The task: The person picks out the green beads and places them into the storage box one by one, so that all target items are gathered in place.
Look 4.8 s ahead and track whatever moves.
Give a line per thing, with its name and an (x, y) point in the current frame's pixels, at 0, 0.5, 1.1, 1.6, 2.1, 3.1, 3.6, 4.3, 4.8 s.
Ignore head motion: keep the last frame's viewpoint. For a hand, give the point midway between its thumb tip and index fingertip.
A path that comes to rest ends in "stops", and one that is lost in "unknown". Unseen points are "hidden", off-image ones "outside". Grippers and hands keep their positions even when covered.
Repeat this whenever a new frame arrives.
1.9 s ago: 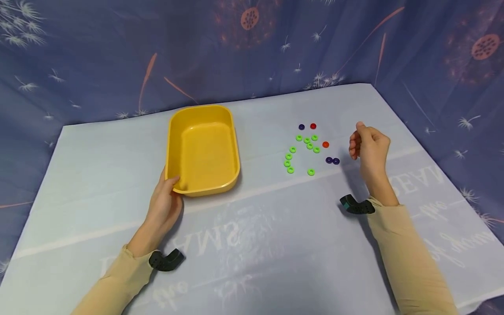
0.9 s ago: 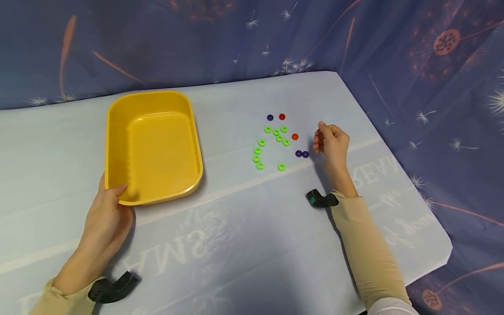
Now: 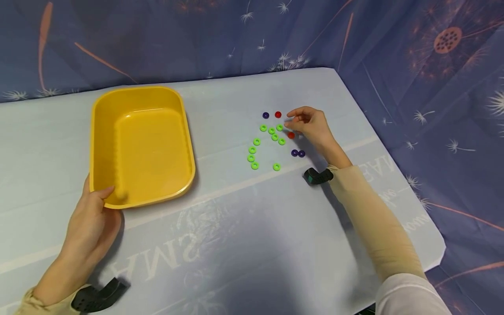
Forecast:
green ring bead: (280, 128) (280, 128) (280, 127) (279, 126) (276, 122) (146, 135) (110, 138) (118, 126) (119, 130)
left hand: (107, 170) (108, 171) (109, 172) (108, 171) (96, 169) stops
right hand: (288, 119) (282, 123) (280, 126) (281, 126) (276, 122) (144, 137) (107, 141) (116, 129) (118, 130)

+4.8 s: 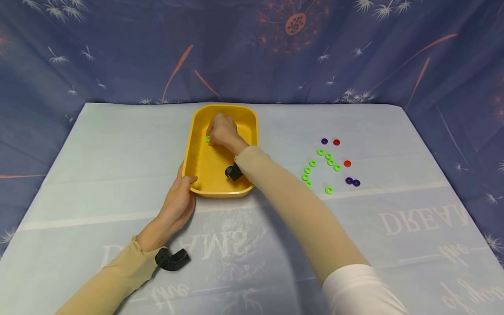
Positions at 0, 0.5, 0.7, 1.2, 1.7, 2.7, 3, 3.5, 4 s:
right hand: (206, 138) (206, 134) (210, 123) (265, 102) (308, 120) (326, 140) (326, 145) (324, 150) (325, 152)

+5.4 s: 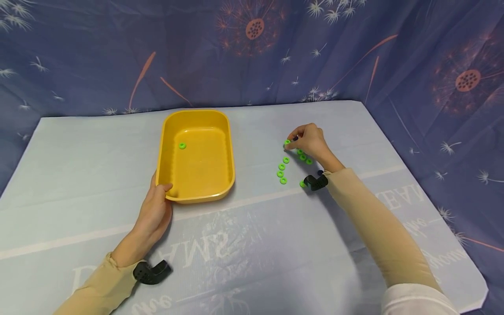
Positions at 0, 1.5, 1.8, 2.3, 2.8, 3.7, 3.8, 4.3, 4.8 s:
green ring bead: (287, 142) (182, 123) (179, 131) hidden hidden (182, 138) stops
right hand: (288, 143) (183, 126) (182, 128) (182, 131) (181, 133) (182, 123) (185, 119) (238, 105) (272, 118)

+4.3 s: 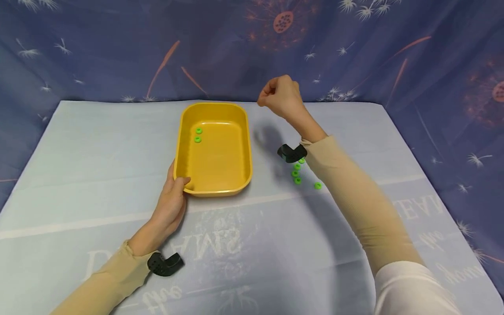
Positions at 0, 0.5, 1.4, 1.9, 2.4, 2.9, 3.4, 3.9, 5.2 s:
right hand: (260, 101) (293, 117) (318, 141) (320, 149) (320, 153) (319, 154) (319, 154) (321, 152) (252, 120)

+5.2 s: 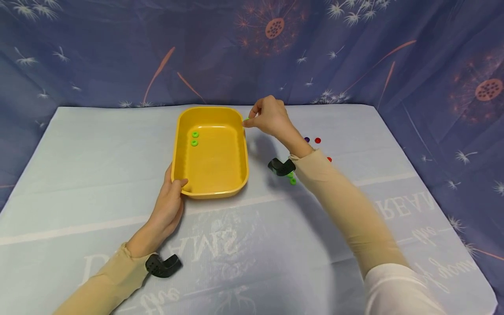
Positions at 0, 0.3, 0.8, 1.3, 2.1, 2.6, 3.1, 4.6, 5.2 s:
right hand: (247, 122) (224, 125) (194, 128) (204, 130) (203, 126) (244, 119) (300, 138) (324, 164) (322, 164)

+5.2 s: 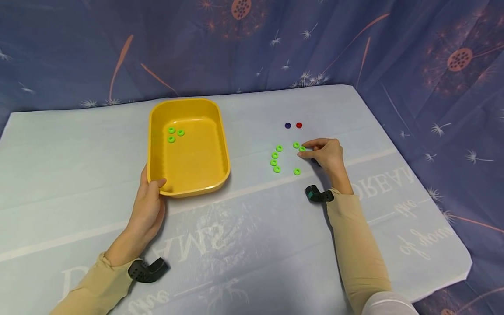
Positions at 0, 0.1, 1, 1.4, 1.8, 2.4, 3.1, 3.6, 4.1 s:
green ring bead: (302, 149) (303, 148) (301, 143) (265, 115) (194, 108) (178, 115) hidden hidden (189, 130)
right hand: (303, 150) (303, 150) (301, 143) (263, 117) (192, 109) (180, 118) (183, 122) (183, 123) (195, 99)

